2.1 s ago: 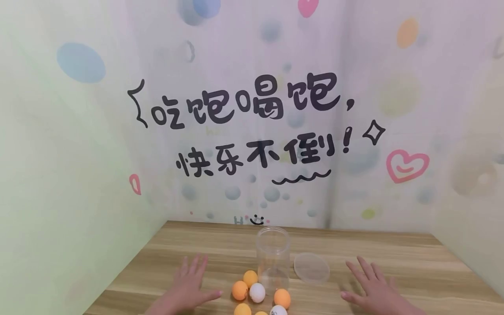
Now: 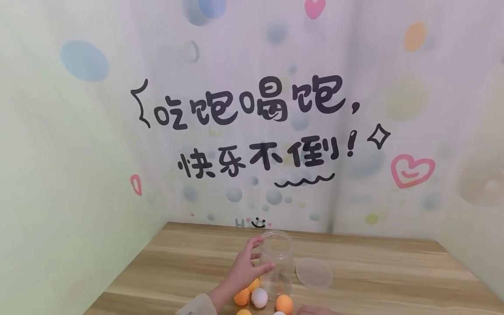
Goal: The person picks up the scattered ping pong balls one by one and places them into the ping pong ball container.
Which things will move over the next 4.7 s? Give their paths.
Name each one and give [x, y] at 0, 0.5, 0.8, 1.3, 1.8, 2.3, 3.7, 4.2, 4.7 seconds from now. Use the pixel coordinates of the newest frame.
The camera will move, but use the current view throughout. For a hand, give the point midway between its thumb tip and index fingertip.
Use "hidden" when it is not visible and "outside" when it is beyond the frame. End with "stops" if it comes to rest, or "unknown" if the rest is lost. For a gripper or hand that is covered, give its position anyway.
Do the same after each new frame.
orange ping pong ball: hidden [304, 299] [300, 267] [285, 241] [279, 242] [272, 269] stops
right hand: outside [303, 306] [297, 271] [283, 243] [277, 244] [279, 240] unknown

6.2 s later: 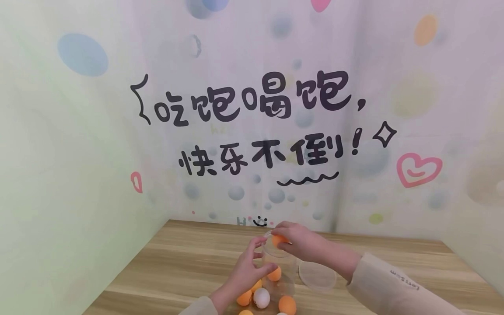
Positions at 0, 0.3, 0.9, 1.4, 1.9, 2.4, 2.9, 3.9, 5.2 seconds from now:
orange ping pong ball: [279, 240] [278, 240] [273, 284] stops
orange ping pong ball: [287, 305] [287, 305] [287, 305] [287, 305] [288, 305] [296, 301] [301, 286] [302, 241] [285, 274]
right hand: [274, 240] [273, 240] [278, 239] [283, 278] [281, 307] [287, 306] [298, 288] [298, 244] [286, 242]

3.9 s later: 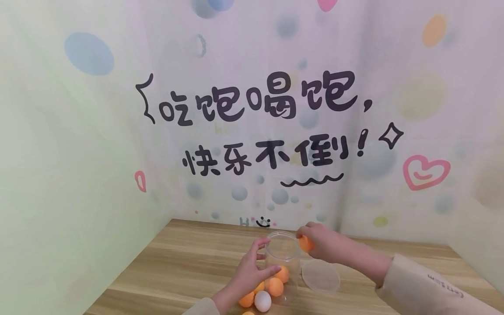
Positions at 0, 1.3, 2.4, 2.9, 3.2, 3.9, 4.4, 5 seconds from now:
orange ping pong ball: [306, 243] [289, 276] stops
white ping pong ball with logo: hidden hidden hidden hidden hidden [295, 294] [295, 262] [289, 237]
right hand: [302, 246] [290, 244] [278, 308] unknown

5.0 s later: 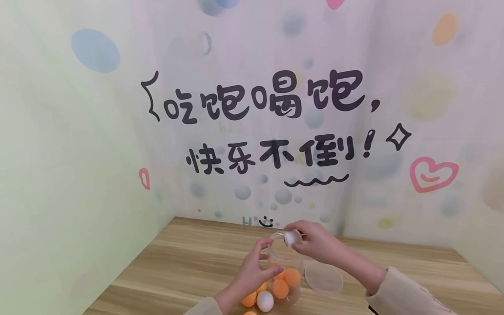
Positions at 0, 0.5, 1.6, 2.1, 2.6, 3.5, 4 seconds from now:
white ping pong ball with logo: [292, 238] [277, 271] stops
yellow-orange ping pong ball: hidden hidden hidden hidden [282, 314] [294, 258] [294, 241]

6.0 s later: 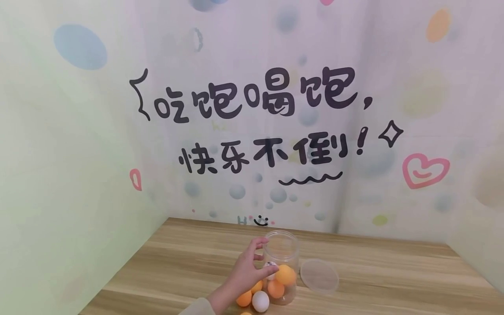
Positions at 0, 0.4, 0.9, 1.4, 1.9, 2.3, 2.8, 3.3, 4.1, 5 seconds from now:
white ping pong ball: hidden hidden hidden hidden [281, 300] [287, 285] [290, 262] [290, 242] [282, 258] [282, 258]

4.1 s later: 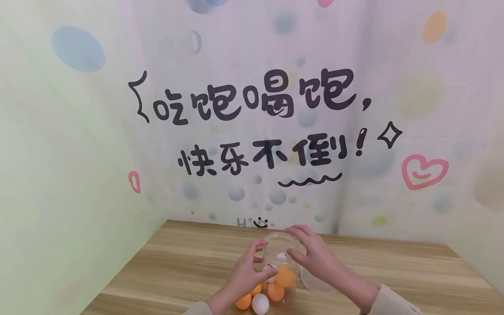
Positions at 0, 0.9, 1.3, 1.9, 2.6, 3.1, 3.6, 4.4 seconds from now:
yellow-orange ping pong ball: [256, 289] [256, 289] [256, 289] [255, 285] [249, 273] [249, 249] [252, 232] [272, 258]
left hand: [272, 254] [272, 254] [262, 259] [258, 283] [253, 272] [252, 247] [255, 230] [276, 236]
right hand: [284, 240] [284, 250] stops

